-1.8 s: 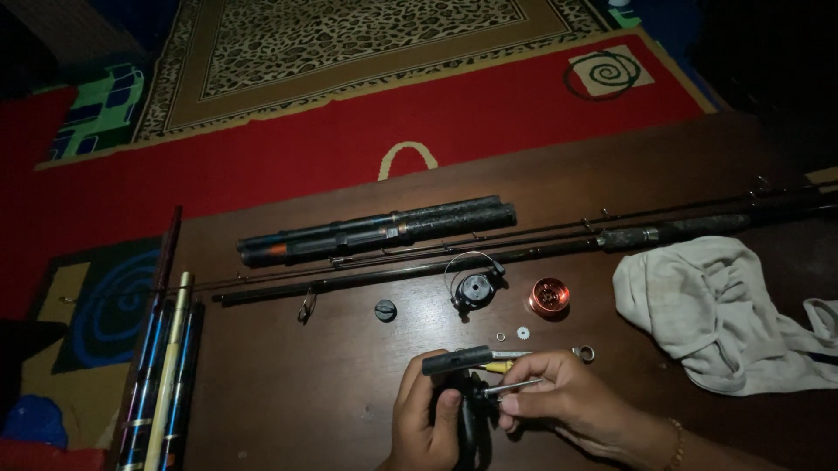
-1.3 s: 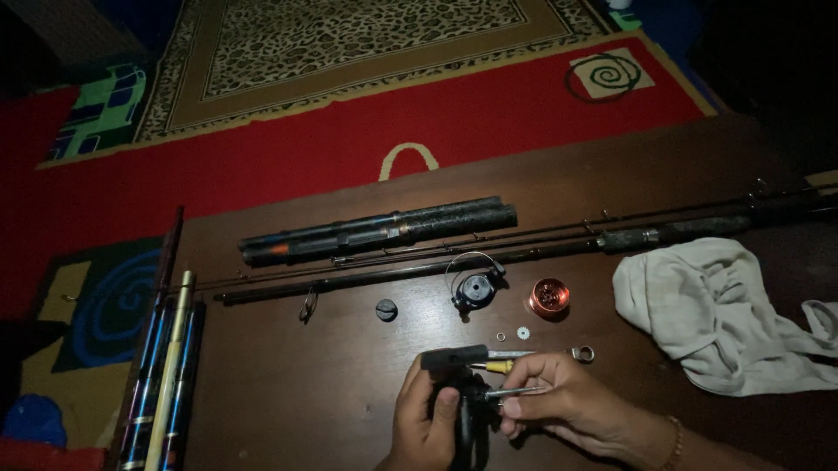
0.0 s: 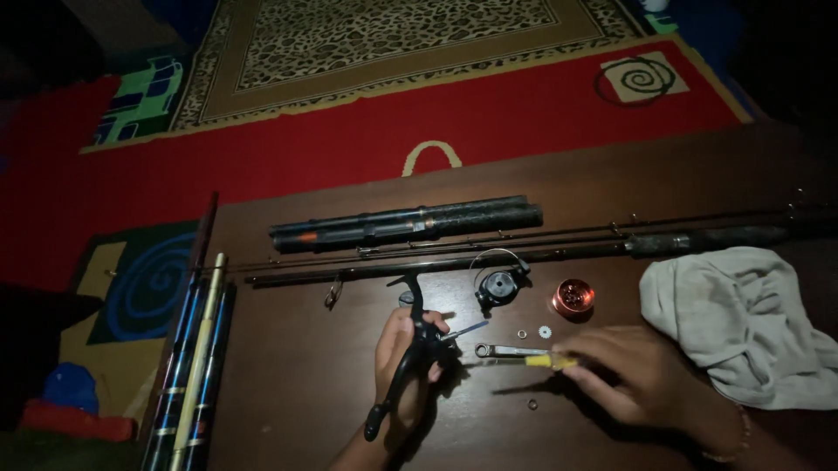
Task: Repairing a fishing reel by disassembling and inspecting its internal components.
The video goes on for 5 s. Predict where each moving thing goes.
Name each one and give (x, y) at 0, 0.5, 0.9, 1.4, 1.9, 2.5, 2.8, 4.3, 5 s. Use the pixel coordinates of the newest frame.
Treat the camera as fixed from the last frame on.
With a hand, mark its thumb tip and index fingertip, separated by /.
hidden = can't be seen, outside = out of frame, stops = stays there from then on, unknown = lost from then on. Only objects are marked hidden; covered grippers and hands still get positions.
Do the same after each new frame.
black fishing reel body: (427, 349) (438, 355) (439, 354) (438, 355) (438, 358) (429, 351) (415, 343) (443, 357) (464, 377)
yellow screwdriver with clear handle: (542, 361) (536, 364) (536, 368) (533, 369) (535, 370) (534, 360) (522, 362) hidden hidden
left hand: (405, 319)/(430, 320) (415, 326)/(441, 326) (418, 327)/(436, 333) (419, 328)/(439, 333) (420, 333)/(444, 336) (409, 323)/(432, 326) (389, 310)/(416, 317) (425, 328)/(449, 330) (444, 361)/(457, 344)
right hand: (570, 373)/(559, 348) (564, 382)/(557, 356) (564, 386)/(557, 359) (562, 387)/(557, 361) (564, 383)/(558, 365) (564, 370)/(554, 352) (550, 367)/(543, 354) (506, 371)/(497, 360) (498, 388)/(491, 386)

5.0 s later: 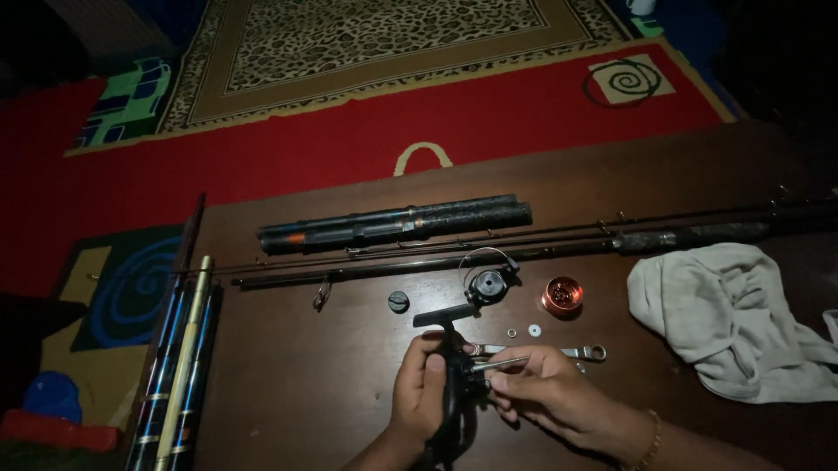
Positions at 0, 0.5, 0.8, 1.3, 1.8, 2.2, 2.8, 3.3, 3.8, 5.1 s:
black fishing reel body: (460, 374) (462, 382) (466, 387) (468, 391) (465, 393) (446, 367) (452, 378) (457, 374) (455, 374) (464, 381)
left hand: (440, 358)/(453, 342) (442, 369)/(460, 348) (446, 374)/(464, 350) (448, 378)/(467, 351) (441, 380)/(461, 353) (414, 347)/(443, 338) (425, 357)/(452, 346) (431, 349)/(466, 349) (427, 352)/(453, 350) (445, 359)/(463, 358)
right hand: (494, 384)/(487, 382) (495, 384)/(491, 389) (495, 387)/(496, 391) (501, 391)/(469, 372) (504, 399)/(502, 401) (512, 420)/(511, 414) (490, 410)/(483, 398) (506, 398)/(504, 393) (500, 415)/(496, 407) (509, 410)/(510, 407)

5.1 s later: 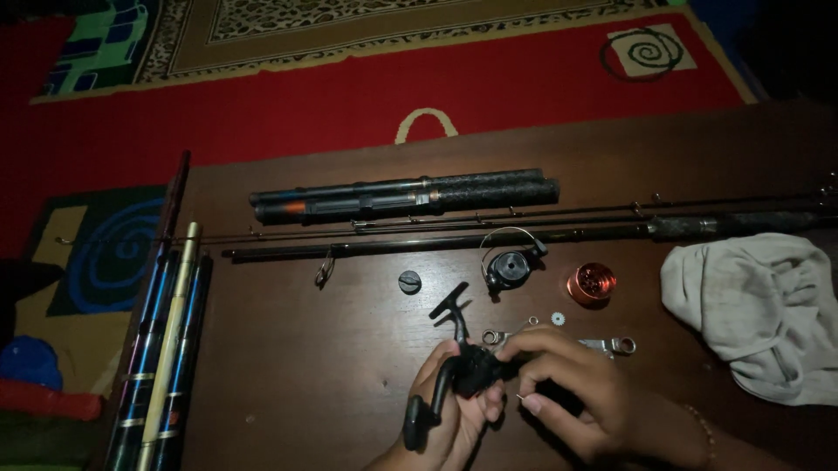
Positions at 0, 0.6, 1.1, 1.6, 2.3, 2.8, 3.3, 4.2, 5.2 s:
black fishing reel body: (474, 369) (496, 389) (500, 393) (499, 393) (498, 394) (451, 349) (443, 341) (450, 347) (451, 350)
yellow screwdriver with clear handle: (541, 355) (541, 355) (541, 355) (541, 355) (541, 355) (541, 355) (549, 365) (570, 358) (575, 362)
left hand: (455, 346)/(474, 345) (476, 355)/(503, 363) (484, 357)/(504, 369) (485, 357)/(504, 369) (483, 360)/(502, 366) (438, 314)/(466, 332) (429, 317)/(451, 317) (429, 320)/(455, 322) (433, 322)/(456, 326)
right hand: (529, 402)/(530, 400) (547, 414)/(533, 402) (542, 409)/(519, 396) (544, 410)/(535, 404) (538, 414)/(536, 411) (546, 354)/(541, 328) (563, 367)/(556, 350) (584, 372)/(583, 350) (583, 371)/(586, 352)

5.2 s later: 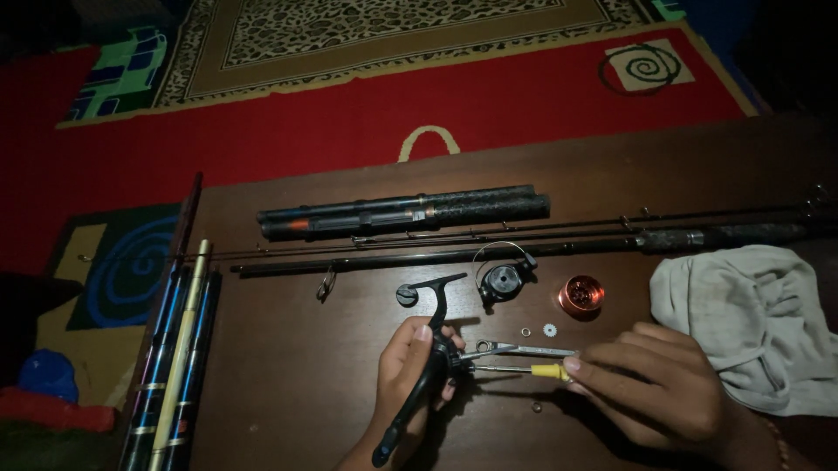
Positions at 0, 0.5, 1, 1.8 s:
right hand: (570, 380)/(571, 361) (578, 386)/(571, 364) (581, 393)/(573, 377) (588, 386)/(562, 360)

